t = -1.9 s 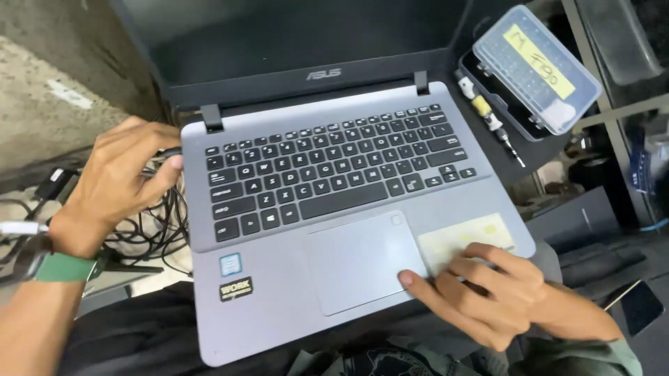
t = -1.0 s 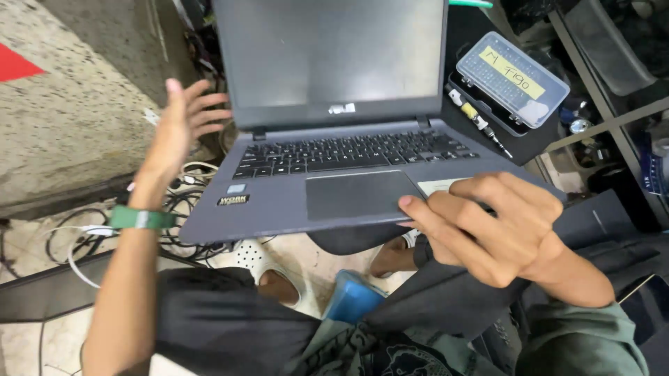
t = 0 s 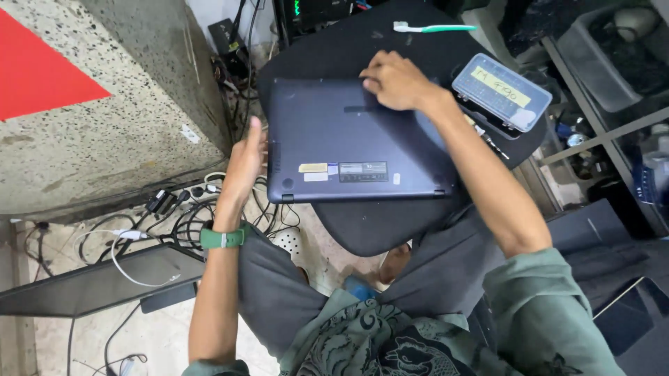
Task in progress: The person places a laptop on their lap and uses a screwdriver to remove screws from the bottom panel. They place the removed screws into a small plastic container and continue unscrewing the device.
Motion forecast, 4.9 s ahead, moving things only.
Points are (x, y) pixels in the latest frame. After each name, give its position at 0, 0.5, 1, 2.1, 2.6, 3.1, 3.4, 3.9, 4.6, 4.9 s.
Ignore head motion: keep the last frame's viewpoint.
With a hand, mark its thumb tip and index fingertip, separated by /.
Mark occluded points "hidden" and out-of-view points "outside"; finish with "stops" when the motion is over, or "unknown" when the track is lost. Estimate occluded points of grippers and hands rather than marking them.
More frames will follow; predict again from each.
grey-blue ASUS laptop: (358, 141) (334, 129) (359, 172) (396, 170) (440, 188) (432, 178) (433, 181) (434, 183) (401, 185) (401, 185)
black swivel stool seat: (402, 120) (402, 120) (402, 120) (392, 97) (387, 100) (389, 96) (397, 96) (385, 111) (384, 123) (387, 120)
left hand: (258, 119)/(278, 128) (251, 138)/(260, 142) (387, 70)/(372, 87) (295, 57)/(280, 62) (308, 166)/(295, 180) (260, 82)/(258, 92) (286, 136)/(282, 126) (315, 215)/(291, 196) (272, 224)/(265, 213) (290, 212)/(269, 201)
right hand: (366, 82)/(360, 76) (366, 85)/(386, 85) (381, 213)/(376, 208) (423, 225)/(395, 244) (489, 232)/(472, 252) (467, 223)/(458, 235) (469, 224)/(457, 230) (476, 234)/(474, 254) (429, 273)/(421, 293) (408, 119)/(422, 148)

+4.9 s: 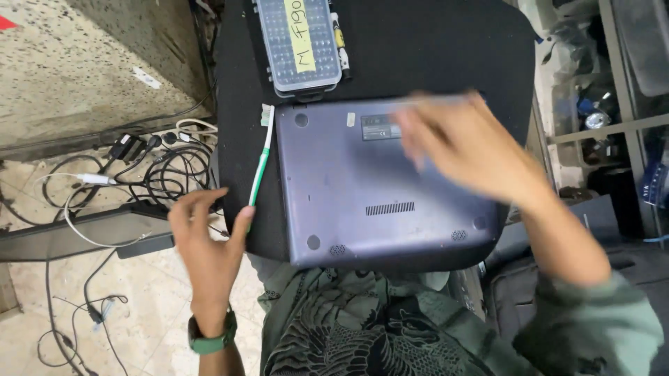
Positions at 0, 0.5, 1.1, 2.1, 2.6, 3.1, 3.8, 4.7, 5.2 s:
green and white toothbrush: (261, 162) (202, 166) (276, 149) (316, 97) (350, 96) (420, 161) (421, 19) (397, 24) (381, 29)
plastic screwdriver bit case with yellow label: (300, 44) (283, 27) (447, 48) (469, 43) (469, 43) (469, 43) (441, 40) (436, 47) (456, 19)
left hand: (251, 209)/(228, 192) (199, 203)/(196, 201) (249, 191)/(266, 190) (274, 145)/(287, 146) (297, 136)/(310, 128) (376, 173)/(381, 153) (437, 96)/(409, 16) (395, 89)/(410, 2) (406, 65)/(422, 8)
right hand: (403, 117)/(415, 154) (249, 43)/outside (415, 30)/(467, 8) (570, 305)/(571, 298) unknown

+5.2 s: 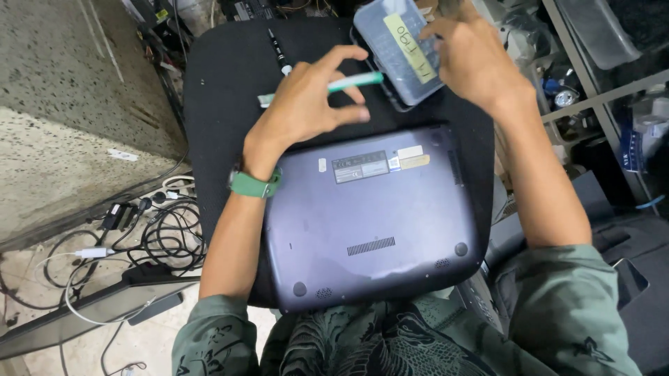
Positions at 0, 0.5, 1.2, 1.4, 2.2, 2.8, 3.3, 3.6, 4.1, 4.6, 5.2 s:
green and white toothbrush: (329, 88) (329, 76) (323, 75) (323, 75) (357, 92) (398, 112) (250, 117) (219, 88) (273, 136) stops
precision screwdriver with yellow tape: (282, 61) (282, 61) (282, 61) (282, 61) (282, 61) (282, 61) (282, 61) (287, 76) (345, 120) (262, 269) (355, 232)
plastic screwdriver bit case with yellow label: (402, 52) (375, 73) (383, 80) (383, 82) (384, 89) (385, 97) stops
left hand: (362, 109)/(364, 59) (349, 127)/(341, 30) (349, 125)/(330, 47) (351, 132)/(330, 42) (279, 45)/(267, 78) (393, 159)/(401, 125) (201, 72)/(201, 72) (150, 67)/(138, 63) (272, 86)/(237, 88) (374, 160)/(368, 169) (439, 182)/(445, 162)
right hand: (437, 49)/(428, 43) (386, 119)/(374, 66) (373, 98)/(363, 83) (404, 99)/(381, 82) unknown

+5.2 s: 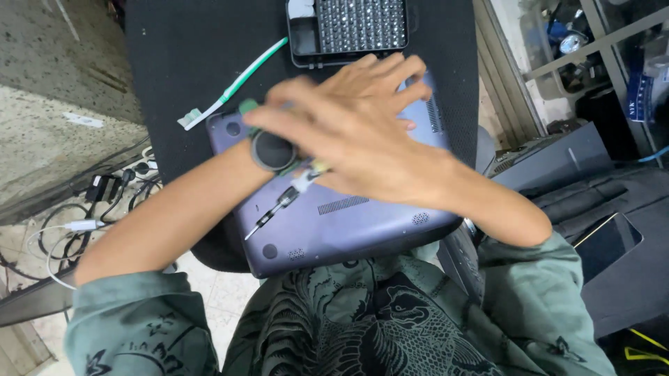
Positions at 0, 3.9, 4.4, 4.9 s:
precision screwdriver with yellow tape: (305, 180) outside outside outside
left hand: (411, 126)/(417, 103) (425, 30)/(423, 7) (292, 1)/outside (297, 14)/outside

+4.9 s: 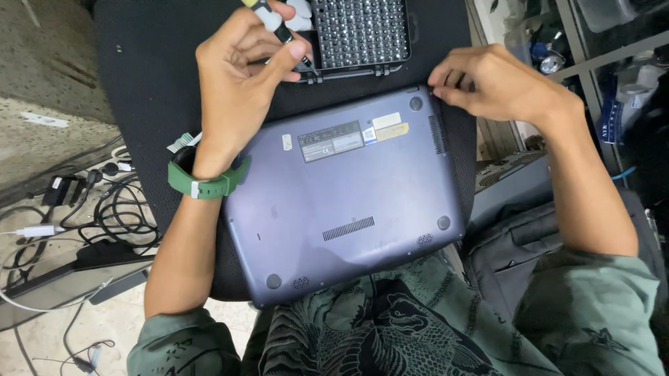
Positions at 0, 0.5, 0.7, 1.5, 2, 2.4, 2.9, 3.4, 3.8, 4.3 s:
precision screwdriver with yellow tape: (269, 18) (501, 50) (490, 53) (477, 55) (471, 61) (464, 38) (306, 5) outside (200, 3) (222, 52)
left hand: (308, 45)/(294, 22) (479, 93)/(474, 73) (463, 93)/(458, 77) (456, 92)/(454, 74) (453, 96)/(470, 63) (455, 80)/(456, 63) (326, 10)/(294, 23) (256, 13)/outside (246, 26)/(231, 10) (256, 110)/(238, 76)

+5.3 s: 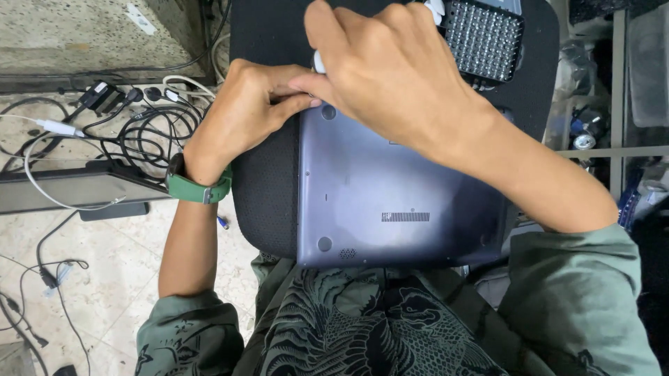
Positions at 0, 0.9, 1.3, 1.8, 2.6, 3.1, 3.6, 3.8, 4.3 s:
precision screwdriver with yellow tape: (319, 63) (305, 90) (289, 91) (300, 95) (231, 48) (259, 29) (453, 80) (489, 63) (464, 84)
left hand: (319, 101)/(322, 96) (322, 103)/(301, 97) (323, 103)/(295, 93) (325, 111)/(304, 66) (295, 88)/(261, 101) (320, 83)/(308, 85) (412, 130)/(416, 100) (391, 140)/(388, 79) (358, 133)/(342, 89)
right hand: (292, 85)/(330, 32) (320, 98)/(295, 66) (323, 87)/(312, 61) (339, 71)/(336, 69) (329, 97)/(321, 99) (440, 37)/(439, 39) (432, 100)/(458, 25) (463, 66)/(502, 19) (455, 85)/(496, 70)

